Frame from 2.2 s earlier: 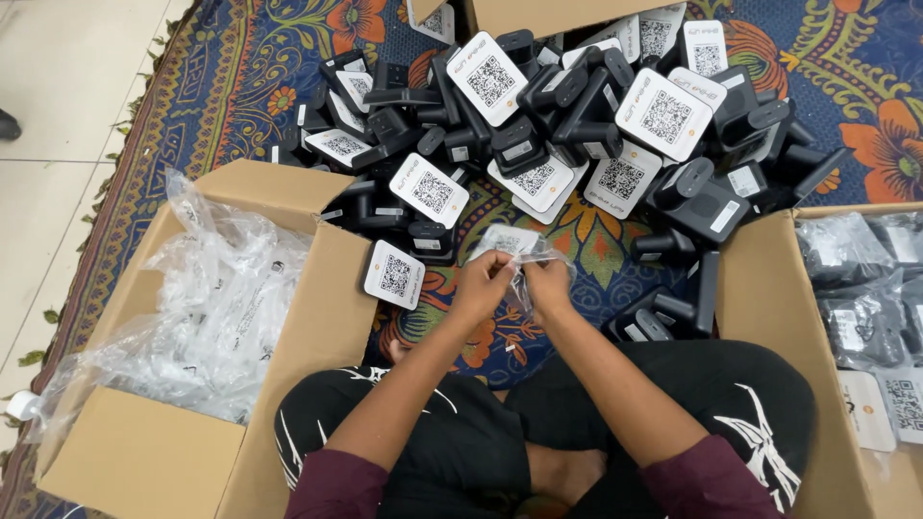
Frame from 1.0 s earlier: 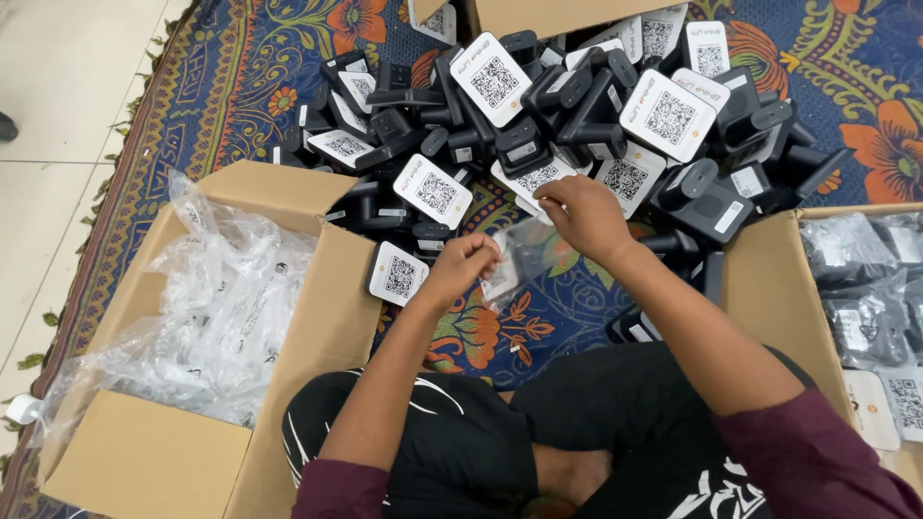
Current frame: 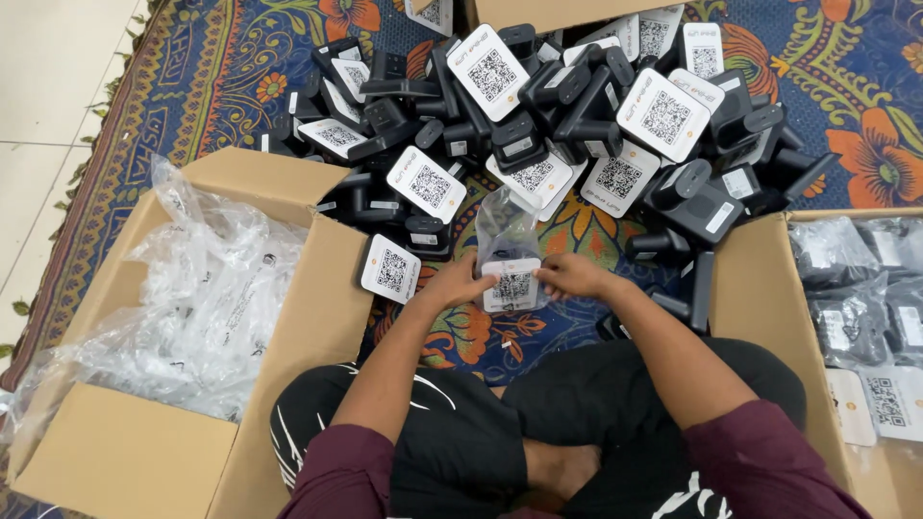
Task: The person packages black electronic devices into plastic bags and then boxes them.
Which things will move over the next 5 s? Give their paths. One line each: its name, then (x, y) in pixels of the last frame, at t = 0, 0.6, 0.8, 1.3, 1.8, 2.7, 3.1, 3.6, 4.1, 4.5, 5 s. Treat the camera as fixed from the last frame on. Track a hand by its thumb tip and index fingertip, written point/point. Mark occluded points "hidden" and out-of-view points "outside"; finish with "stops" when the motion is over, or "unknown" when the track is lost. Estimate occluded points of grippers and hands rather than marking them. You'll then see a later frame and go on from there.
left hand: (496, 279)/(479, 261) (492, 236)/(467, 202) (507, 244)/(495, 209) (497, 225)/(497, 207) (494, 248)/(498, 240) (476, 233)/(491, 218) (468, 223)/(476, 209) (503, 256)/(485, 258) (498, 258)/(484, 241) (502, 264)/(495, 244) (502, 259)/(497, 237)
right hand: (536, 274)/(538, 279) (550, 243)/(553, 208) (541, 237)/(551, 193) (520, 275)/(519, 267) (513, 294)/(508, 284) (512, 272)/(509, 257) (511, 262)/(520, 253) (545, 215)/(550, 210) (580, 238)/(573, 236) (553, 263)/(540, 255) (547, 248)/(538, 238)

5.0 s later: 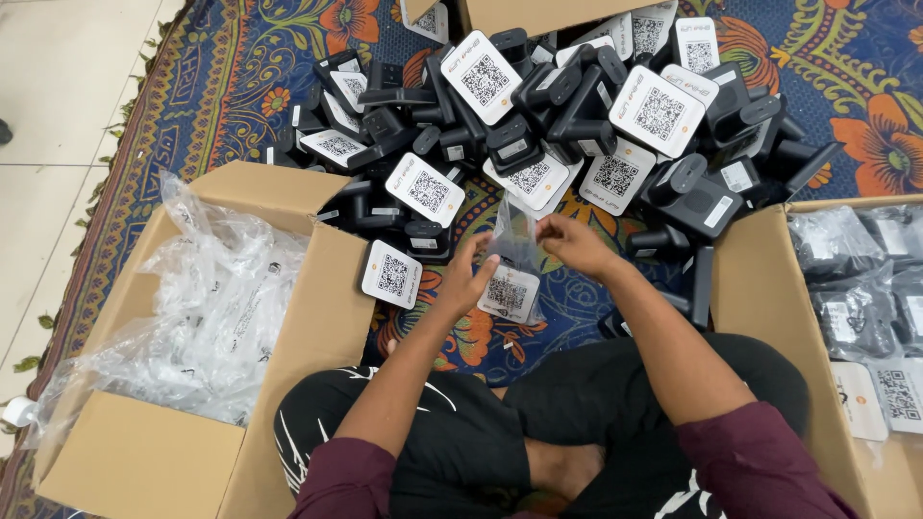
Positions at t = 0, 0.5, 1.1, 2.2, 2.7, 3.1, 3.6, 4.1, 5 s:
left hand: (496, 258)/(491, 236) (506, 262)/(505, 219) (495, 282)/(480, 273) (529, 267)/(502, 253) (507, 257)/(504, 256) (510, 261)/(505, 261) (506, 257)/(500, 253) (498, 273)/(485, 255) (505, 253)/(497, 267)
right hand: (542, 246)/(533, 236) (556, 225)/(549, 213) (549, 241)/(542, 223) (535, 277)/(535, 274) (530, 271)/(507, 259) (510, 288)/(512, 276) (516, 283)/(513, 266) (526, 261)/(511, 245) (529, 251)/(540, 243)

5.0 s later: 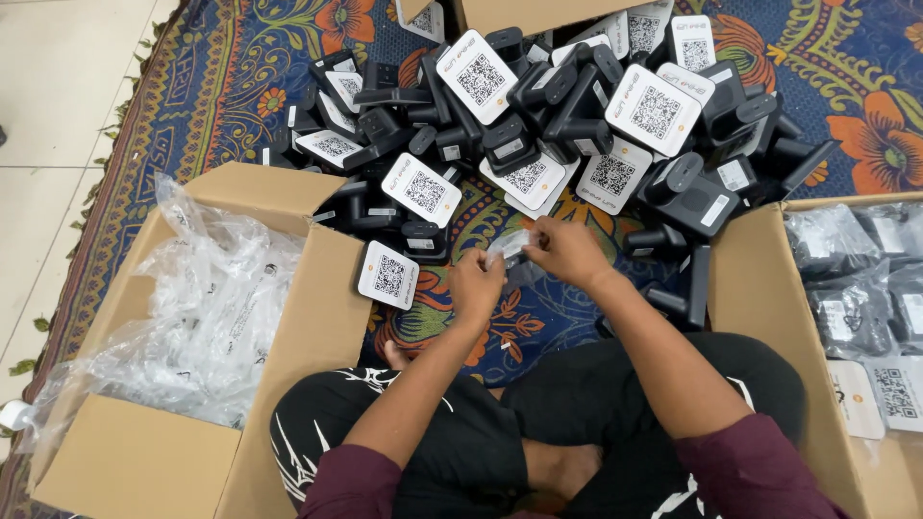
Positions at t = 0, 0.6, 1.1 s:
left hand: (500, 254)/(494, 268) (500, 254)/(491, 259) (502, 251)/(497, 248)
right hand: (525, 252)/(535, 243) (514, 261)/(521, 251) (520, 276)/(506, 252)

